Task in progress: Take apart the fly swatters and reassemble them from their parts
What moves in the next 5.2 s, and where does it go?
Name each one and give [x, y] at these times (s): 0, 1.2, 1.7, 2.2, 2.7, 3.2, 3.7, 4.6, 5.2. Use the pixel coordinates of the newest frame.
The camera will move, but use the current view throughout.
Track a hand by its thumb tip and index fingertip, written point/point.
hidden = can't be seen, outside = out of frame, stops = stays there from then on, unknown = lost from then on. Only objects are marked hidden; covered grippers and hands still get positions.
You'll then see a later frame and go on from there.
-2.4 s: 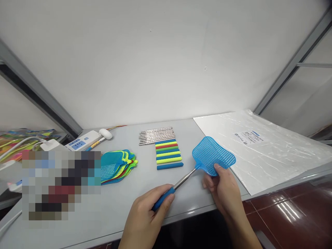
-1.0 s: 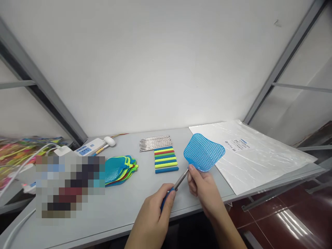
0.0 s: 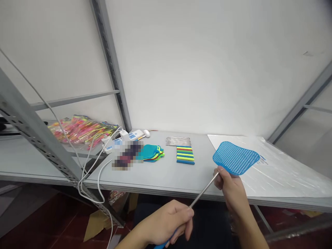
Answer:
blue telescopic fly swatter: [212, 181] [207, 179] [216, 173] [228, 170] [230, 173] [235, 165] [233, 176] [207, 162] [198, 162]
left hand: [195, 207]/[192, 237] [188, 203]/[184, 220] [184, 201]/[179, 216] [181, 203]/[175, 212] [181, 202]/[172, 212] [185, 202]/[180, 209] [180, 207]/[169, 217] [124, 137]/[121, 146] [136, 164]/[141, 174]
right hand: [217, 166]/[220, 180] [204, 176]/[199, 187] [225, 163]/[217, 168] [240, 159]/[232, 164] [222, 172]/[215, 179] [208, 177]/[204, 182] [218, 178]/[211, 184] [256, 162]/[259, 167] [228, 153]/[230, 160]

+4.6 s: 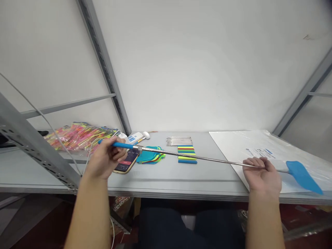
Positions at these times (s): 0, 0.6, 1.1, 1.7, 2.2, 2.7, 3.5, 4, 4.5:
blue telescopic fly swatter: [207, 159] [200, 163] [196, 167] [187, 171] [202, 167] [199, 174] [220, 140] [214, 147] [215, 153]
left hand: [118, 139]/[116, 149] [133, 166]/[139, 177] [129, 169]/[135, 179] [148, 167]/[157, 178] [141, 163]/[141, 167] [151, 163]/[155, 166] [199, 168]/[200, 177] [180, 159]/[182, 159] [182, 167]/[182, 166]
right hand: [262, 156]/[266, 161] [230, 148]/[233, 155] [241, 150]/[229, 148] [221, 158]/[210, 145] [236, 156]/[224, 144] [206, 166]/[194, 153] [215, 152]/[218, 148] [218, 154]/[215, 151] [189, 134]/[187, 135]

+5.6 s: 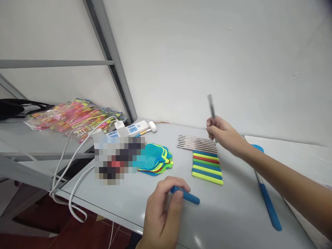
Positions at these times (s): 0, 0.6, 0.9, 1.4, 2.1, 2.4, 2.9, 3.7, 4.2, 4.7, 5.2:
blue handle grip: [185, 194] hidden outside outside hidden hidden hidden hidden hidden hidden hidden
telescopic metal rod: [212, 114] outside outside outside hidden hidden hidden hidden [115, 236] [102, 237] [152, 238]
blue mesh swatter head: [150, 156] [150, 156] [150, 156] [150, 156] [150, 156] [150, 156] [150, 156] [150, 156] [150, 156] [146, 160] [240, 163]
left hand: [177, 191]/[186, 187] outside outside outside unknown
right hand: [208, 129]/[209, 127] outside outside outside unknown

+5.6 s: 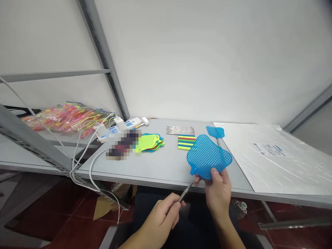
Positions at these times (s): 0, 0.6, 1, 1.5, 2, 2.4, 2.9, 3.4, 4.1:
blue handle grip: hidden hidden hidden hidden hidden hidden [197, 209] [206, 212] hidden
telescopic metal rod: [184, 194] [182, 190] [183, 190] [206, 160] [199, 167] [202, 170] [206, 173] [215, 174] [228, 179]
blue mesh swatter head: [209, 157] [204, 160] [206, 162] [236, 139] [220, 144] [217, 142] [216, 145] [223, 150] [250, 144]
left hand: [180, 201]/[186, 210] [179, 197]/[185, 202] [179, 198]/[185, 207] [203, 164]/[204, 177] [196, 171]/[201, 180] [200, 174]/[205, 185] [210, 169]/[215, 180] [216, 172]/[220, 186] [225, 185]/[223, 202]
right hand: [212, 167]/[208, 168] [210, 170]/[206, 169] [208, 171]/[205, 174] [228, 146]/[229, 158] [210, 149]/[209, 155] [208, 151]/[207, 157] [208, 155]/[210, 164] [219, 157]/[218, 166] [236, 155]/[239, 167]

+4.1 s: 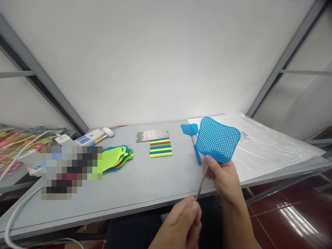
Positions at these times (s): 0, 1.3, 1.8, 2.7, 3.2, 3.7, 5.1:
telescopic metal rod: [200, 188] [198, 172] [195, 167] [200, 163] [207, 164] [209, 162] [191, 168]
blue mesh swatter head: [218, 140] [225, 108] [232, 97] [265, 98] [288, 95] [306, 94] hidden
left hand: [197, 198]/[197, 220] [185, 207]/[184, 225] [179, 208]/[173, 232] [157, 212]/[152, 227] [154, 215]/[151, 231] [140, 217]/[142, 227] [63, 216]/[73, 216]
right hand: [205, 157]/[210, 170] [203, 150]/[199, 161] [196, 156]/[192, 166] [208, 149]/[201, 156] [207, 160]/[199, 169] [205, 161]/[197, 171] [207, 157]/[200, 161]

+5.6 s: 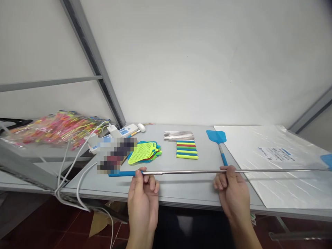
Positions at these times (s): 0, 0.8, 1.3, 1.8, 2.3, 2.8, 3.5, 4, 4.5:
blue handle grip: [124, 174] [129, 160] [128, 169] [126, 165] [139, 167] [133, 168] [117, 167] [153, 165] [152, 165]
telescopic metal rod: [228, 171] [212, 162] [209, 164] [213, 167] [216, 166] [211, 169] [191, 170] [197, 168] [194, 166]
blue mesh swatter head: [327, 160] [279, 142] [290, 146] [286, 152] [276, 151] [280, 160] [268, 161] [248, 166] [245, 164]
left hand: [140, 170]/[145, 168] [140, 159]/[148, 159] [143, 166]/[151, 165] [138, 163]/[144, 161] [142, 164]/[150, 164] [136, 165]/[143, 165] [122, 164]/[128, 167] [165, 163]/[172, 165] [139, 158]/[146, 160]
right hand: [230, 166]/[222, 168] [223, 160]/[215, 166] [219, 161]/[212, 165] [222, 163]/[214, 167] [226, 164]/[220, 169] [239, 165]/[229, 167] [260, 166]/[257, 169] [231, 165]/[224, 166] [245, 166]/[233, 166]

